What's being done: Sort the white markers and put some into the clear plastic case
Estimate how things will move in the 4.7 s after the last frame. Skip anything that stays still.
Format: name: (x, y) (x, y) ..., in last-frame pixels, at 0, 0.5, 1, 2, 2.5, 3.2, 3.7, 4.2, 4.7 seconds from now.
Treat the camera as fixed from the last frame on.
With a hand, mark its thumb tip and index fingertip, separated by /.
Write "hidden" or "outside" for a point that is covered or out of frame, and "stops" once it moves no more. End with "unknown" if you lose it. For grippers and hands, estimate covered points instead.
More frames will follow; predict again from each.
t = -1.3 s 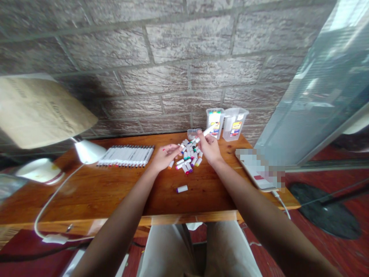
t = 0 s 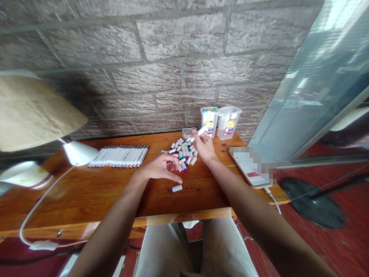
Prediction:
white marker: (198, 133) (199, 134) (201, 132) (185, 147) (186, 149) (185, 146) (190, 146) (185, 144) (188, 148)
white marker cap with purple end: (177, 188) (176, 187) (175, 167) stops
left hand: (182, 184)/(177, 173) (182, 185)/(189, 157) (178, 163)/(171, 142) (172, 147)/(169, 155) (174, 150)/(169, 159) (175, 150)/(176, 155) (173, 147)/(172, 155) (157, 135)/(173, 158) (158, 136)/(164, 152)
right hand: (192, 130)/(191, 140) (193, 130)/(192, 139) (194, 129)/(192, 139) (179, 146)/(180, 156) (178, 156)/(180, 158) (172, 154)/(178, 159) (177, 144)/(174, 143) (184, 145)/(179, 133) (186, 138)/(184, 139)

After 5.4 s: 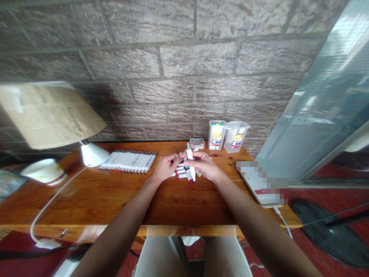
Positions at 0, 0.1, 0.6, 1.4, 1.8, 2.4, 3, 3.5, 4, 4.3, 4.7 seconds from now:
white marker: (191, 162) (192, 161) (190, 161) (195, 160) (200, 162) (202, 162) (206, 158) (204, 160) (205, 159) (205, 160) (207, 158)
right hand: (184, 163)/(181, 156) (184, 163)/(182, 156) (184, 160)/(181, 155) (195, 155)/(189, 152) (198, 155)/(193, 154) (200, 155)/(198, 153) (200, 137)/(197, 149) (198, 141)/(203, 158) (200, 139)/(204, 157) (201, 139)/(205, 156) (202, 137)/(206, 153)

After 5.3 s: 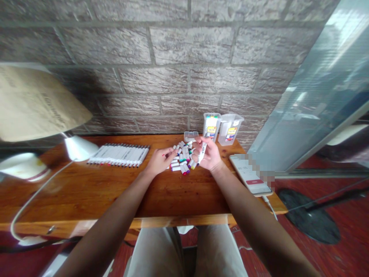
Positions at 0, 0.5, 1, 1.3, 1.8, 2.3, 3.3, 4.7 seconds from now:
white marker: (202, 152) (204, 153) (206, 156) (206, 157) (206, 159) (205, 158) (199, 162) (199, 160)
right hand: (197, 134)/(200, 144) (198, 133)/(206, 149) (197, 135)/(206, 149) (197, 134)/(206, 150) (196, 135)/(206, 150) (193, 138)/(205, 151) (185, 143)/(200, 154) (186, 141)/(199, 153)

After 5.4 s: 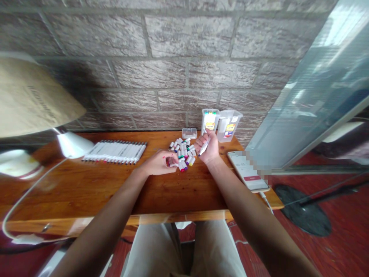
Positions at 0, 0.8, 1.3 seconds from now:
white marker: (205, 146) (202, 149) (194, 143)
white marker cap with purple end: (174, 165) (174, 163) (176, 145)
left hand: (175, 169)/(178, 166) (177, 165)/(178, 163) (177, 152)/(175, 144)
right hand: (205, 128)/(209, 141) (201, 127)/(207, 142) (195, 126)/(195, 139)

